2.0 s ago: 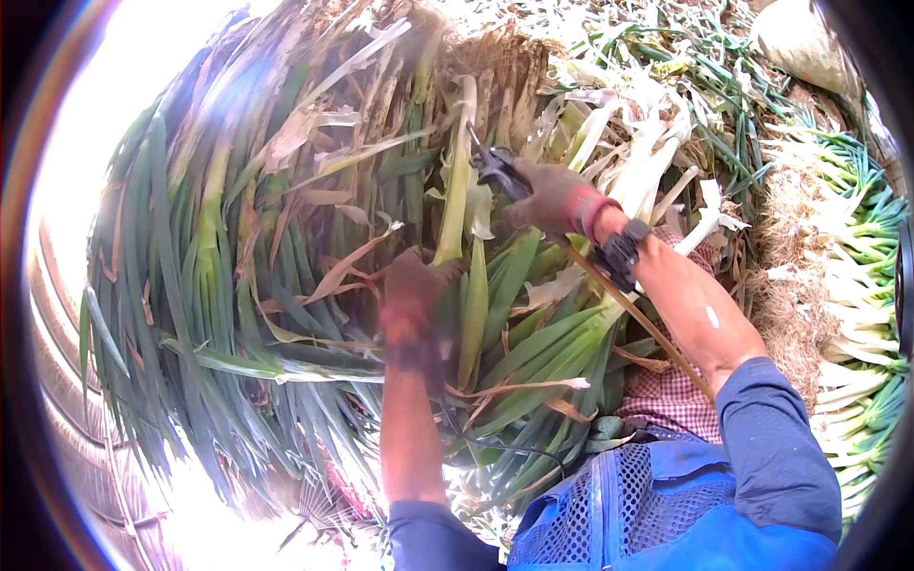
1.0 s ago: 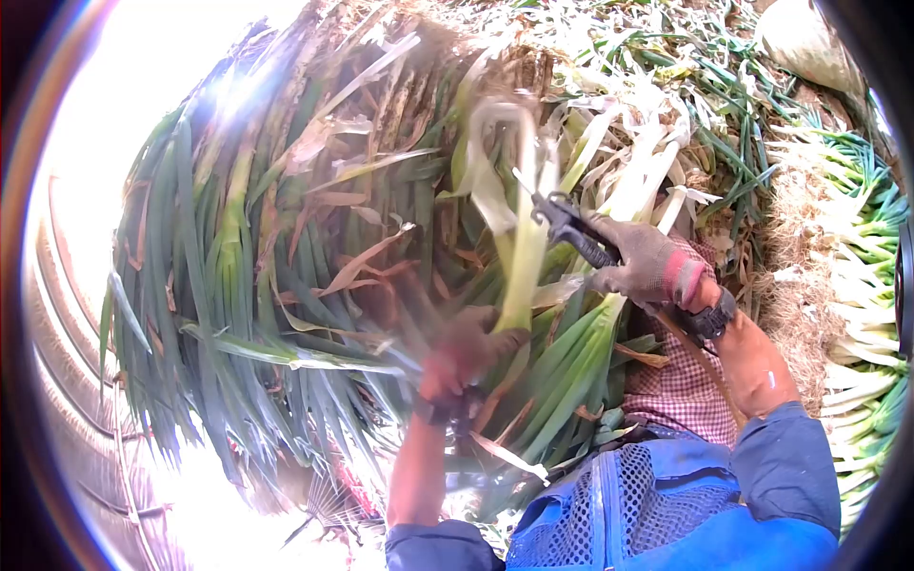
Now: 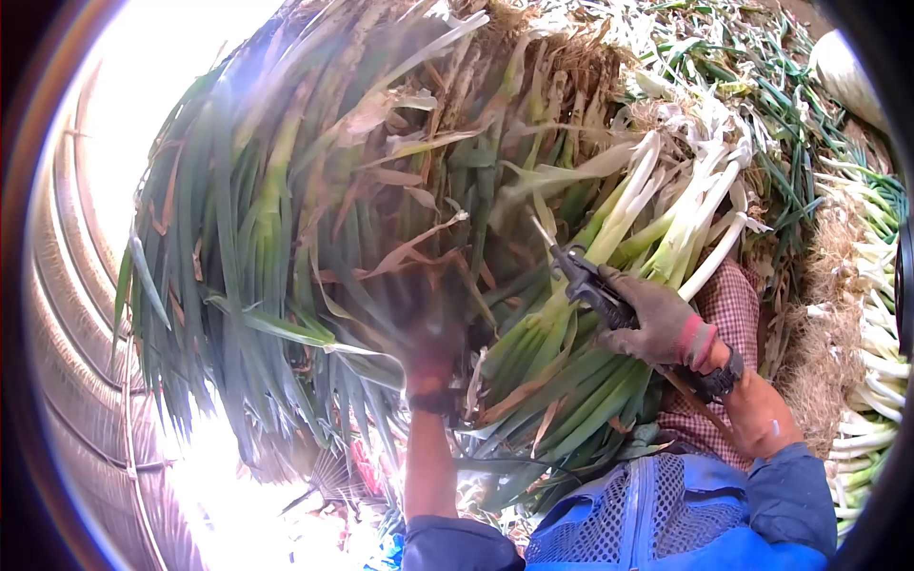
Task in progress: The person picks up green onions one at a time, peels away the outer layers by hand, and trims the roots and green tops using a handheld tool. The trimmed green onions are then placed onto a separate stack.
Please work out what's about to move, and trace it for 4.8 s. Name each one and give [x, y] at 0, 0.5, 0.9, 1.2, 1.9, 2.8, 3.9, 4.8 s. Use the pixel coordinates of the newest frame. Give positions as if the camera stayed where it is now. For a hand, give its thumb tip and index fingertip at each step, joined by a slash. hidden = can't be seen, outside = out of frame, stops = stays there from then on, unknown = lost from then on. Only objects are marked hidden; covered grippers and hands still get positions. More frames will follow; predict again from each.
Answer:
black air gun with hose: [588, 284] [577, 297] [589, 292] [582, 303] [581, 298] [512, 291] [538, 179] [606, 332]
slender green onion: hidden hidden hidden [475, 216] [457, 233] [459, 220] [456, 232] [490, 280]
green onion with spotted skin: hidden hidden hidden hidden [481, 237] [483, 214] [499, 219] [499, 219]
left hand: [446, 297]/[417, 289] [460, 319]/[444, 324] [453, 298]/[439, 303] [444, 285]/[431, 290] [465, 354]/[447, 355] [446, 255]/[435, 251] [453, 271]/[439, 263] [502, 308]/[484, 291]
right hand: [605, 337]/[604, 266] [598, 350]/[590, 277] [604, 343]/[604, 272] [598, 352]/[596, 281] [593, 354]/[590, 280] [525, 325]/[527, 268] [546, 224]/[552, 192] [621, 386]/[611, 318]

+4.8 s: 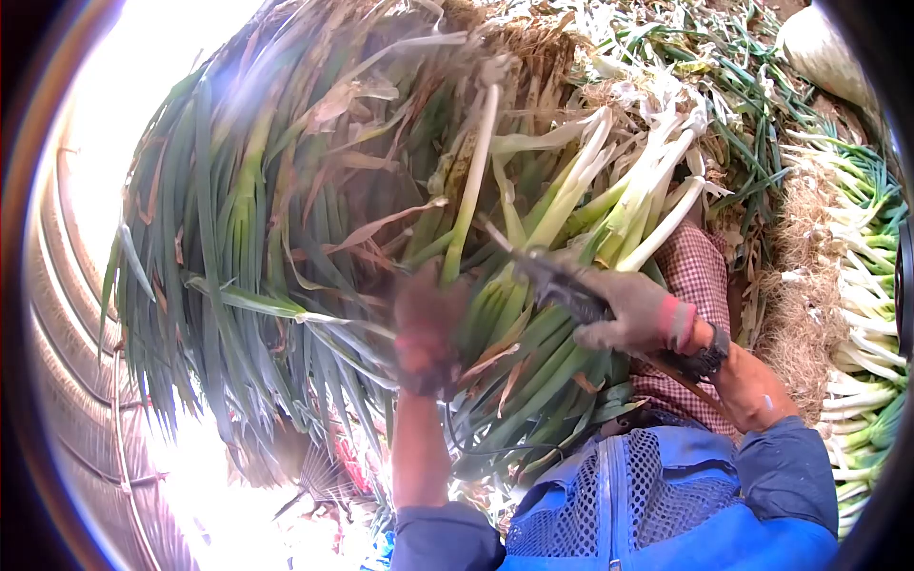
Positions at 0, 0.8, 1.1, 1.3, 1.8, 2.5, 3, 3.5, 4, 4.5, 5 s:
black air gun with hose: [560, 285] [529, 193] [549, 247] [573, 246] [579, 223] [573, 253] [527, 270] [504, 224] [507, 233] [508, 274] [506, 260]
slender green onion: [454, 257] [456, 248] [460, 247] [480, 261] [542, 250] stops
green onion with spotted skin: [448, 193] [448, 193] [448, 193] [448, 193] [448, 193] [448, 193] [442, 231] stops
loose green onion leaf: hidden hidden hidden [435, 220] [435, 220] [398, 96] [516, 47] hidden hidden hidden hidden
left hand: [462, 274]/[445, 261] [466, 264]/[424, 232] [471, 266]/[443, 244] [490, 286]/[474, 272] [489, 275]/[470, 240] [392, 104]/[392, 97] [428, 244]/[421, 244] [445, 242]/[419, 234] [448, 239]/[423, 233] [453, 237]/[438, 230] [451, 239]/[430, 218]
right hand: [579, 336]/[565, 273] [537, 235]/[543, 199] [565, 287]/[556, 229] [587, 299]/[580, 229] [587, 265]/[587, 204] [587, 302]/[588, 239] [543, 312]/[531, 258] [510, 263]/[517, 226] [524, 276]/[518, 228] [518, 323]/[522, 264] [519, 303]/[523, 249]

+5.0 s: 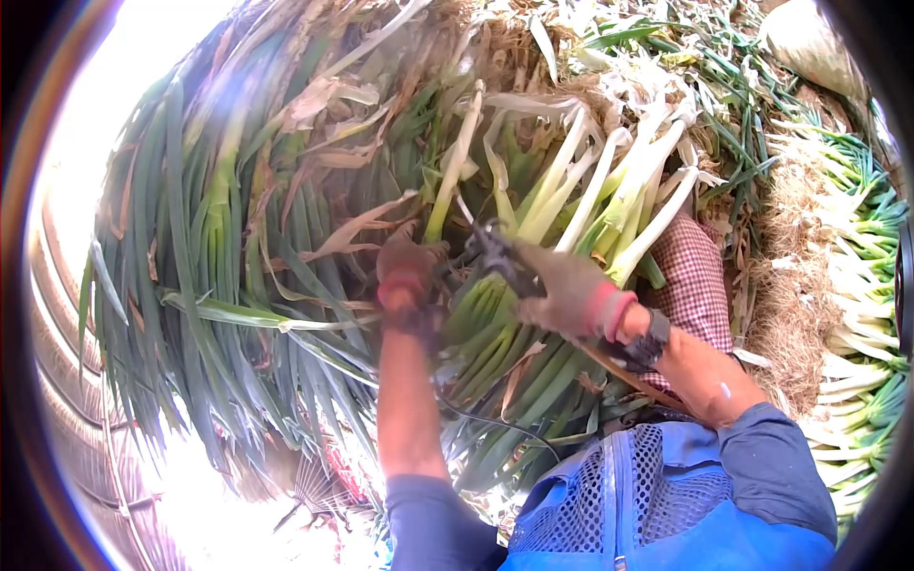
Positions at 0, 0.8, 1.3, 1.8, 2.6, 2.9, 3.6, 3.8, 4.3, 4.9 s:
black air gun with hose: [501, 260] [511, 174] [528, 257] [549, 219] [458, 290] [437, 298] [334, 160] [299, 109] [427, 231] [551, 203]
green onion with spotted skin: [434, 226] [445, 223] [473, 240] [495, 263] [495, 263] [495, 263] hidden hidden hidden hidden
long green onion: hidden hidden hidden [215, 185] [217, 182] [276, 223] [305, 237] [310, 237] [342, 268] [454, 280]
left hand: [439, 240]/[415, 218] [445, 242]/[431, 234] [472, 262]/[461, 251] [330, 263]/[302, 251] [229, 200]/[206, 190] [297, 231]/[267, 230] [325, 248]/[311, 247] [331, 248]/[311, 240] [375, 282]/[350, 256] [461, 303]/[442, 286]
right hand: [518, 306]/[518, 247] [521, 209]/[531, 160] [551, 297]/[542, 233] [557, 272]/[557, 213] [493, 344]/[476, 247] [478, 350]/[455, 242] [362, 199]/[354, 123] [326, 149]/[330, 91] [465, 271]/[438, 183] [559, 249]/[559, 194]

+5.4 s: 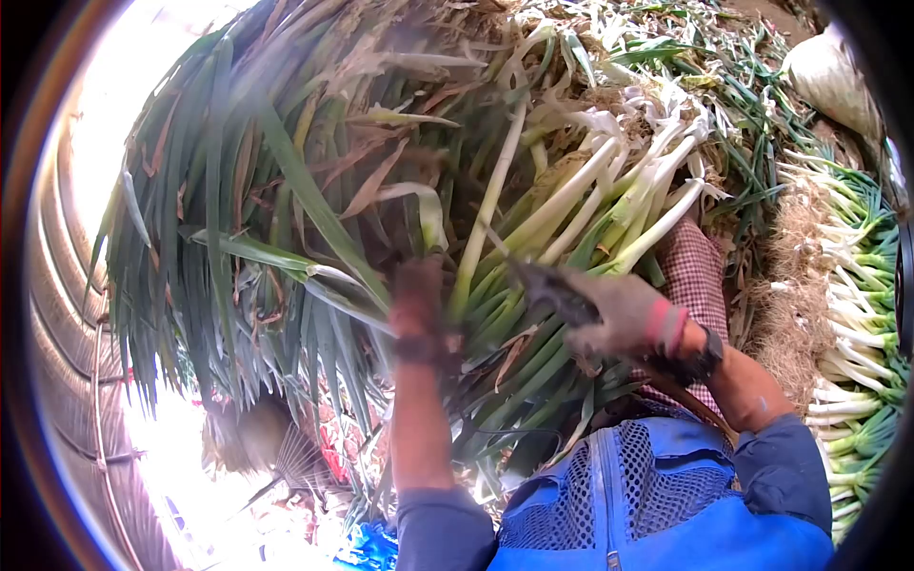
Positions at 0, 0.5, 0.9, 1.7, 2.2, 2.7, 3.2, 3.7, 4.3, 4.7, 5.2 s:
black air gun with hose: [550, 290] [552, 217] [445, 223] [388, 158] [422, 164] [516, 168] [465, 204] [410, 209] [435, 153] [441, 121] [462, 111]
long green onion: [461, 293] [450, 273] [447, 257] stops
slender green onion: hidden [291, 149] [288, 162] [355, 171] [406, 241] [447, 233] hidden hidden hidden hidden hidden
thick green onion: hidden hidden hidden hidden hidden hidden [330, 147] [337, 147] [381, 116] [394, 136] [415, 151]
left hand: [442, 250]/[441, 252] [421, 231]/[406, 215] [286, 201]/[267, 192] [380, 221]/[344, 194] [434, 262]/[407, 244] [380, 233]/[349, 220] [345, 222]/[318, 219] [357, 234]/[336, 232] [383, 155]/[376, 135] [400, 190]/[384, 164] [430, 216]/[396, 175]
right hand: [572, 330]/[564, 268] [558, 262]/[558, 202] [471, 275]/[460, 189] [410, 204]/[412, 137] [438, 205]/[437, 142] [525, 213]/[527, 159] [484, 258]/[478, 186] [434, 244]/[431, 185] [448, 181]/[455, 140] [457, 151]/[461, 107] [474, 146]/[482, 107]

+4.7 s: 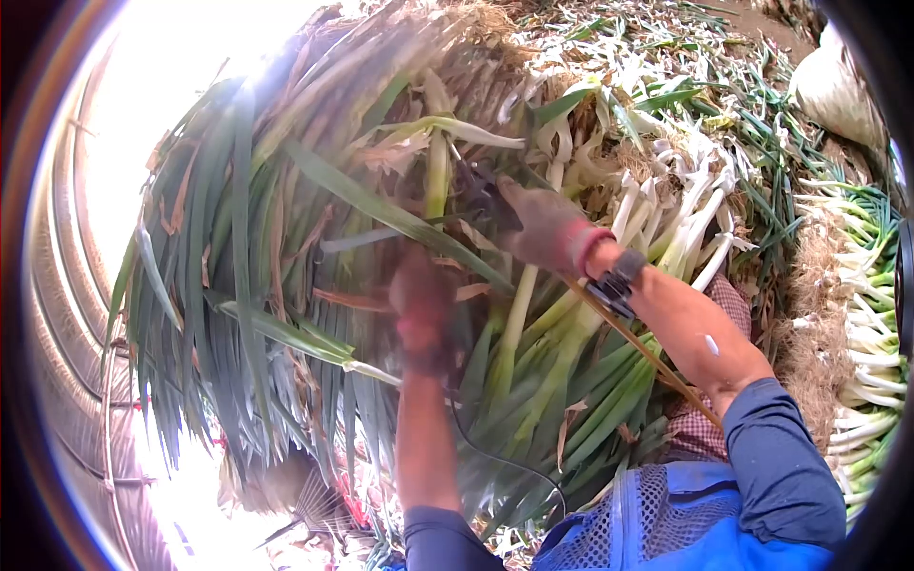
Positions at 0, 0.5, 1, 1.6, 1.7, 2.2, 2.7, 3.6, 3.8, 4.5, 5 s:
black air gun with hose: [487, 197] [515, 189] [541, 213] [660, 238] [679, 256] [660, 310] [589, 325] [458, 179] [489, 218] [509, 294] [502, 236]
thick green onion: [434, 207] [468, 230] [509, 275] [626, 256] [620, 270] [609, 285] [662, 289] stops
green onion with bushy roots: hidden hidden hidden hidden hidden hidden [372, 255] [409, 268] [422, 275] [428, 288] [438, 298]
left hand: [442, 264]/[423, 235] [477, 296]/[439, 252] [507, 321]/[478, 276] [601, 306]/[595, 286] [589, 289]/[580, 270] [590, 309]/[577, 287] [371, 276]/[345, 265] [412, 299]/[386, 282] [428, 304]/[403, 293] [433, 311]/[413, 305] [444, 325]/[423, 318]
right hand: [506, 232]/[506, 180] [524, 228]/[529, 183] [557, 253]/[557, 205] [658, 278]/[665, 219] [675, 298]/[685, 235] [671, 366]/[676, 298] [606, 370]/[598, 288] [474, 215]/[481, 187] [505, 250]/[500, 211] [531, 333]/[522, 281] [522, 279]/[512, 225]

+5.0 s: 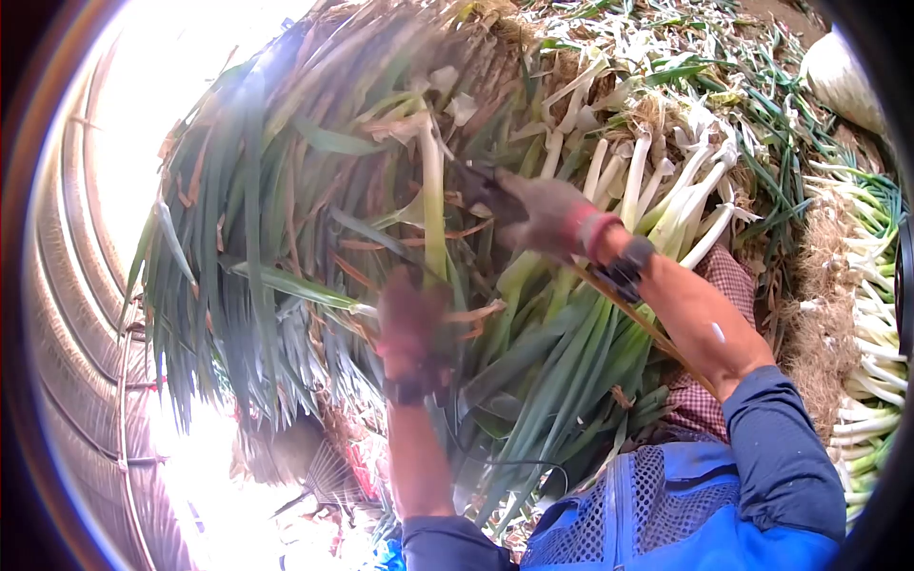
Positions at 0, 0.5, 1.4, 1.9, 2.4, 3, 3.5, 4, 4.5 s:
black air gun with hose: [488, 193] [566, 307] [785, 315] [767, 386] hidden hidden hidden hidden hidden
long green onion: [548, 168] [548, 168] [548, 168] [528, 232] [510, 249] [555, 319] [511, 245] [458, 291] [507, 301]
green onion with bushy roots: [436, 257] [444, 279] [481, 290] [487, 235] [488, 253] [500, 278] [474, 242] [438, 272] [500, 290]
strip of onion outer skin: hidden hidden hidden hidden hidden [590, 129] [582, 124] [487, 171] [629, 59]
left hand: [441, 283]/[421, 276] [453, 301]/[427, 298] [487, 314]/[462, 305] [521, 241]/[483, 231] [512, 271]/[508, 247] [513, 291]/[513, 288] [515, 281]/[483, 253] [495, 319]/[469, 291] [513, 324]/[493, 301]
right hand: [510, 235]/[503, 186] [590, 349]/[571, 278] [775, 311]/[791, 297] [754, 324]/[760, 325] [676, 199]/[669, 193] [573, 232]/[550, 224] [530, 254]/[512, 218] [461, 250]/[430, 210] [662, 24]/[670, 26]

